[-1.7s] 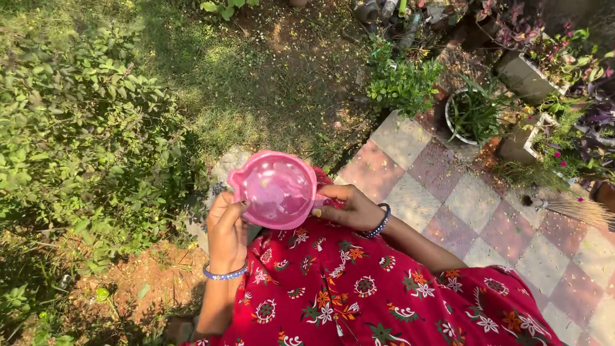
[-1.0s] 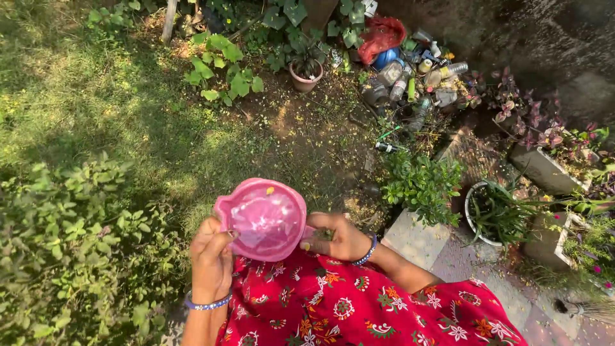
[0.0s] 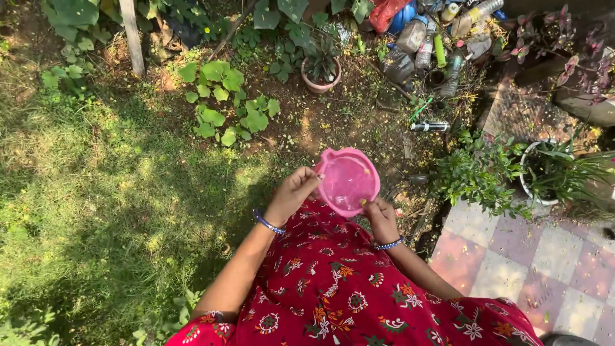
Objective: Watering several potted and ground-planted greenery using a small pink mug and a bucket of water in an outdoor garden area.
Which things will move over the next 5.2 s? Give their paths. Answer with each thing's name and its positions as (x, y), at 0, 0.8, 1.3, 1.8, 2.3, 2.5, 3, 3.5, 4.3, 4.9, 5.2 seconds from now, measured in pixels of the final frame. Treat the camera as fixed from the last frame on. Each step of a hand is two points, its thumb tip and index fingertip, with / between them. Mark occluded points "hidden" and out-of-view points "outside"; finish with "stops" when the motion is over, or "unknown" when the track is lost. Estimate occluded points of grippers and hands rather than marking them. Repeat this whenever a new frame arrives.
pink plastic mug: (346, 182) (326, 107) (332, 78) (338, 78) (352, 59) (357, 55) (365, 48) (359, 88) (365, 64) (360, 69) (327, 71)
left hand: (317, 180)/(315, 184) (287, 127)/(282, 129) (298, 92)/(292, 94) (298, 83)/(291, 86) (299, 84)/(292, 86) (298, 87)/(291, 89) (296, 86)/(290, 87) (282, 97)/(275, 99) (272, 106)/(267, 107) (254, 117)/(249, 120) (214, 131)/(210, 134)
right hand: (366, 202)/(360, 205) (335, 123)/(331, 128) (337, 81)/(333, 91) (343, 83)/(338, 92) (360, 65)/(354, 72) (366, 59)/(361, 67) (374, 50)/(371, 60) (368, 92)/(363, 100) (374, 72)/(369, 80) (367, 73)/(364, 81) (335, 86)/(332, 94)

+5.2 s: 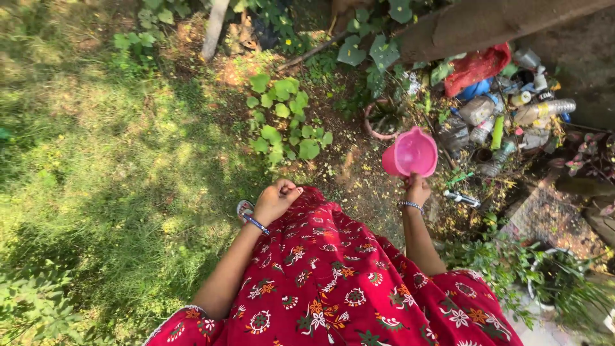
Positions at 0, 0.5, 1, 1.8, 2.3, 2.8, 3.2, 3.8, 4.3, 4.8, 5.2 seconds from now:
pink plastic mug: (411, 154) (262, 152) (162, 136) (17, 34) outside outside outside outside outside outside outside
left hand: (299, 192)/(292, 190) (178, 208)/(177, 209) (112, 218)/(114, 214) outside outside outside outside outside outside outside outside
right hand: (414, 171)/(409, 176) (280, 163)/(276, 172) (182, 143)/(186, 153) (42, 45)/(50, 61) outside outside outside outside outside outside outside

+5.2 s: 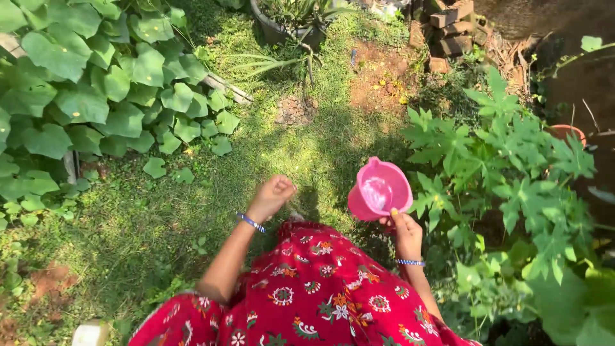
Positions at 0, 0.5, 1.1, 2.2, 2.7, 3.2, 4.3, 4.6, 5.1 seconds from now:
pink plastic mug: (381, 190) (377, 120) outside outside outside outside outside outside outside
left hand: (295, 187)/(291, 186) (313, 104)/(305, 91) outside outside outside outside outside outside outside
right hand: (396, 212)/(389, 221) (389, 131)/(384, 141) outside outside outside outside outside outside outside

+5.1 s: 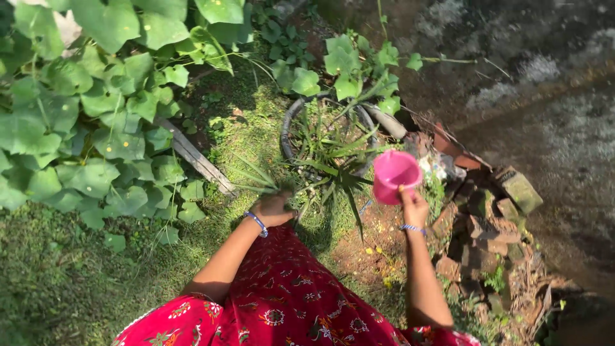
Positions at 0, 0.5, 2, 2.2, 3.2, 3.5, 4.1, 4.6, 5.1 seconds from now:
pink plastic mug: (396, 176) (253, 223) outside outside outside hidden hidden hidden hidden
left hand: (295, 213)/(288, 192) (236, 241)/(224, 227) outside outside outside outside unknown
right hand: (401, 188)/(399, 193) (275, 231)/(277, 232) outside outside outside outside unknown

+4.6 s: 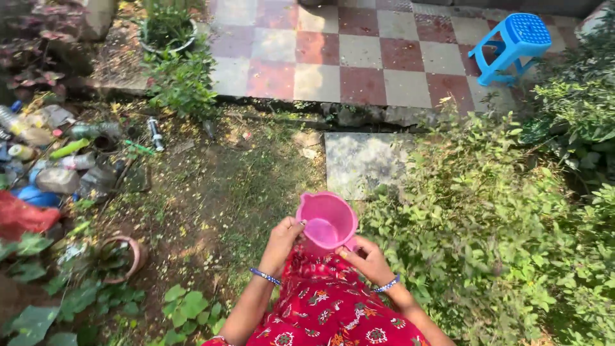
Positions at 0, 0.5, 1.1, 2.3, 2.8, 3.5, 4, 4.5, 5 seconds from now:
pink plastic mug: (325, 222) (359, 86) outside outside outside outside outside outside (613, 22)
left hand: (303, 224)/(303, 228) (335, 88)/(335, 93) outside/(394, 1) outside outside outside outside outside outside
right hand: (344, 254)/(340, 247) (367, 110)/(368, 111) (422, 8)/(422, 11) outside outside outside outside outside (608, 16)/(605, 21)

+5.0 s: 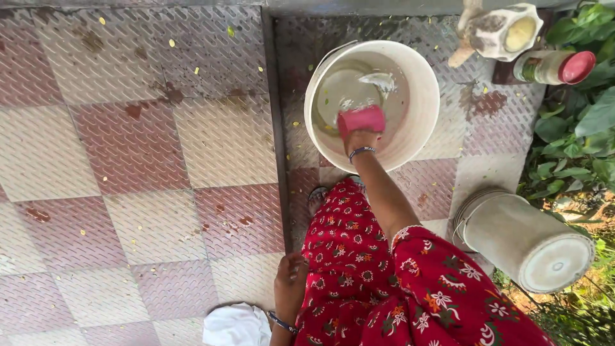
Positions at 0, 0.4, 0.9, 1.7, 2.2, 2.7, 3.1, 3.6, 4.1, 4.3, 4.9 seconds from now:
pink plastic mug: (361, 122) (339, 127) (378, 158) outside outside outside outside outside outside outside outside
left hand: (304, 264)/(300, 256) (306, 269)/(302, 261) (328, 270)/(321, 258) (498, 299)/(490, 275) outside outside outside outside outside outside outside
right hand: (352, 138)/(356, 137) (351, 141)/(352, 148) (395, 182)/(389, 182) outside outside outside outside outside outside outside outside

